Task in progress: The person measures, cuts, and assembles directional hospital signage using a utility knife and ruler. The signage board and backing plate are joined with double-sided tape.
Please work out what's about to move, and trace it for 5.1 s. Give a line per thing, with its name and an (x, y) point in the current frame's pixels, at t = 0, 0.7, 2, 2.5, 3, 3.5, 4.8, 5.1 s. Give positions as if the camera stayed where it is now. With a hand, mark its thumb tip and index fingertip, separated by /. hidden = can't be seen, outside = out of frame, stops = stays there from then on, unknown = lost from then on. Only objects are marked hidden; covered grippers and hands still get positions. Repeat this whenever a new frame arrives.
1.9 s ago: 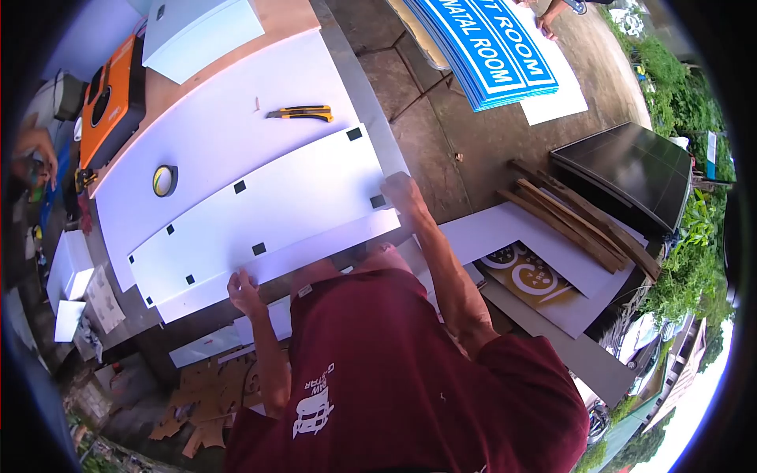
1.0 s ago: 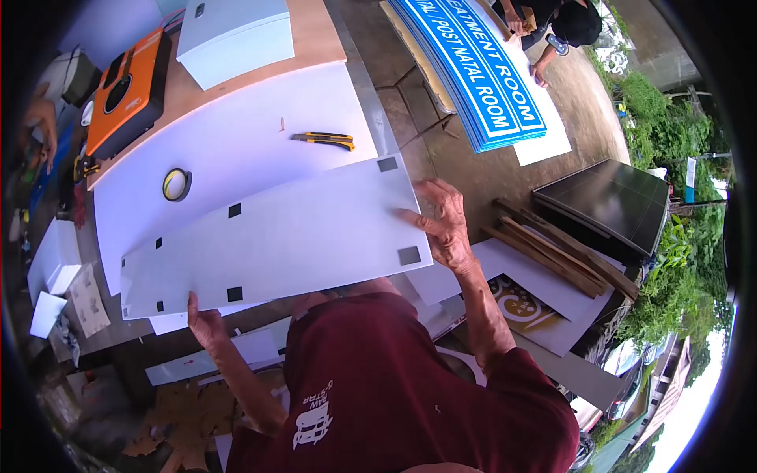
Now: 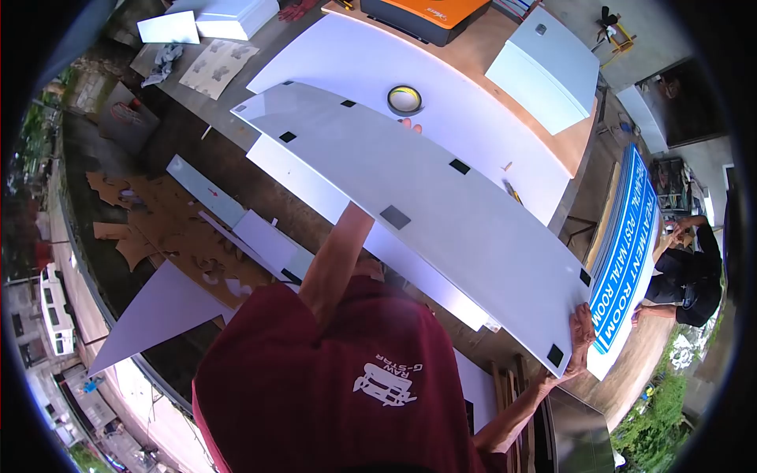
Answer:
blue NTP ROOM sign with white back: (426, 195) (549, 228) (627, 282) (628, 253) (632, 253) stops
blue TREATMENT ROOM sign with brown paper backing: (640, 242) (640, 242) (640, 242) (640, 242) (640, 242) (640, 242) (639, 287) (643, 302)
left hand: (395, 145)/(407, 124) (525, 235)/(529, 233) (620, 233)/(619, 237) (620, 205)/(618, 210) (616, 217)/(611, 208) (621, 315)/(618, 301) (624, 311)/(624, 294) (637, 274)/(629, 271)
right hand: (564, 335)/(576, 314) (520, 401)/(524, 389) (581, 373)/(582, 368) (595, 334)/(595, 330) (600, 330)/(587, 339) (606, 340)/(610, 344) (625, 341)/(618, 339) (641, 360)/(637, 356)

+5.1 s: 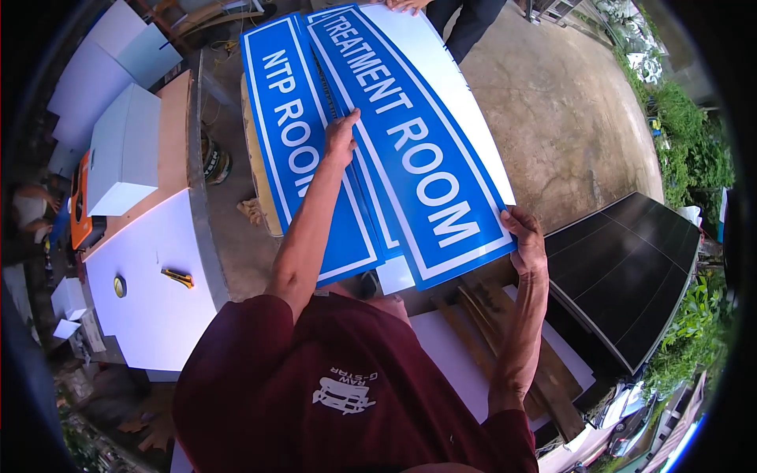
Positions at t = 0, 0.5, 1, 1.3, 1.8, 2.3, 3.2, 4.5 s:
blue TREATMENT ROOM sign with brown paper backing: (402, 130) (410, 144) (307, 129) (203, 205) (169, 322) (167, 327) (148, 303) (130, 302)
left hand: (357, 110)/(357, 117) (361, 126)/(364, 121) (240, 216)/(250, 197) (164, 306)/(163, 286) (151, 349)/(152, 335) (140, 374)/(141, 345) (133, 337)/(154, 341) (126, 345)/(119, 337)
right hand: (504, 212)/(495, 209) (506, 287)/(503, 284) (438, 338)/(435, 304) (316, 367)/(314, 345) (209, 389)/(190, 382) (193, 364)/(176, 357) (174, 357)/(161, 351) (112, 335)/(112, 324)

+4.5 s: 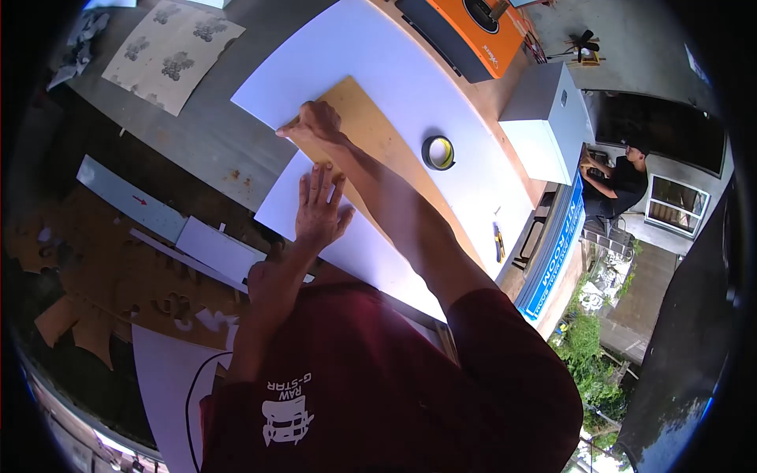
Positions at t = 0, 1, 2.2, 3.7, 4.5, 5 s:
blue TREATMENT ROOM sign with brown paper backing: (390, 160) (367, 201) (367, 186) (376, 165) (382, 168) (396, 182)
narrow torn strip of brown backing paper: hidden hidden hidden hidden (289, 127) (325, 146)
left hand: (352, 209)/(341, 178) (344, 209)/(336, 178) (344, 209)/(336, 180) (344, 207)/(335, 179) (338, 196)/(331, 175) (291, 124)/(279, 105)
right hand: (282, 135)/(304, 123) (283, 129)/(302, 128) (291, 131)/(292, 125) (288, 124)/(301, 127) (296, 127)/(312, 131) (321, 140)/(333, 151)

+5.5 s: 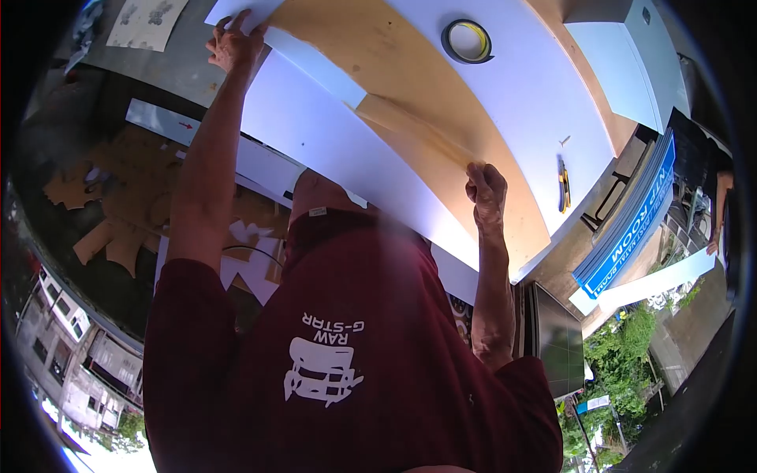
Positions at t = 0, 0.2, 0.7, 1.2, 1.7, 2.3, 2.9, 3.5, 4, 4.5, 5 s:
blue TREATMENT ROOM sign with brown paper backing: (408, 101) (412, 125) (421, 125) (424, 113) (376, 95) (348, 77) (344, 82) (349, 82) (341, 82) (338, 79) (340, 76)
narrow torn strip of brown backing paper: (420, 130) (465, 189) (506, 203) (511, 103) (521, 119) stops
left hand: (266, 25)/(247, 12) (262, 25)/(245, 12) (260, 25)/(236, 14) (273, 40)/(241, 28) (271, 41)/(236, 30) (267, 41)/(234, 29) (266, 42)/(249, 23) (268, 42)/(256, 27) stops
right hand: (471, 162)/(477, 179) (523, 234)/(523, 244) (561, 260)/(559, 250) (532, 140)/(554, 123) (272, 31)/(299, 20) (265, 18)/(291, 11) (268, 14)/(289, 9) (275, 20)/(290, 10) (270, 19)/(287, 11) (283, 14)/(304, 11) (273, 6)/(300, 10)

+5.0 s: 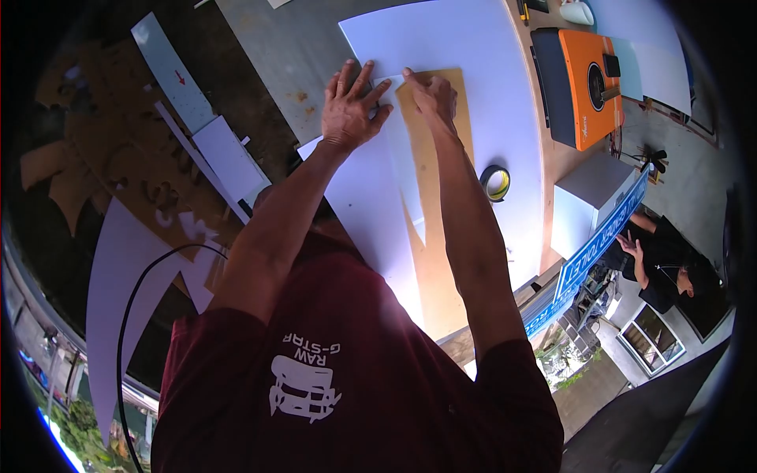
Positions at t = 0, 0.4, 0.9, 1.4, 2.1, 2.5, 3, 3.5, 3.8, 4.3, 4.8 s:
blue TREATMENT ROOM sign with brown paper backing: (429, 183) (428, 186) (426, 189) (425, 189) (441, 197) (423, 195) (413, 209) (423, 217) (429, 218) (439, 210) (440, 211)
wide torn strip of brown backing paper: hidden (419, 81) (412, 78) (409, 82) (426, 157) (422, 217) (414, 273) (413, 288) (434, 284) stops
right hand: (409, 71)/(420, 91) (419, 73)/(420, 85) (406, 77)/(414, 85) (403, 78)/(418, 98) (452, 195)/(449, 210) (454, 277)/(450, 285) (447, 337)/(445, 343) (443, 348)/(441, 349) (470, 317)/(483, 311) (393, 206)/(405, 185) (394, 199)/(404, 177)

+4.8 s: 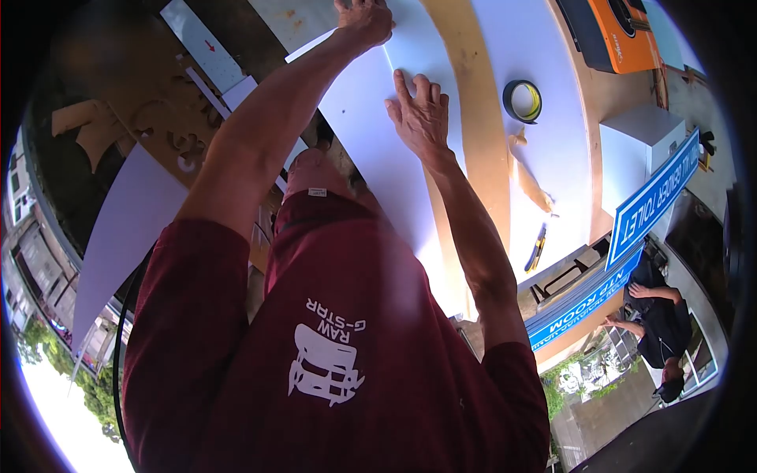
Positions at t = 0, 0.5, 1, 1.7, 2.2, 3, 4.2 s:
blue TREATMENT ROOM sign with brown paper backing: (459, 130) (463, 127) (465, 127) (464, 133) (464, 136) (464, 138) (468, 179)
left hand: (390, 23)/outside (389, 22)/outside (387, 21)/outside (389, 21)/outside (388, 20)/outside (389, 20)/outside (409, 106)/(396, 37)
right hand: (393, 102)/(399, 73) (397, 108)/(396, 84) (401, 124)/(401, 99) (410, 113)/(411, 101) (413, 114)/(413, 108) (427, 131)/(423, 127) (475, 280)/(474, 281)

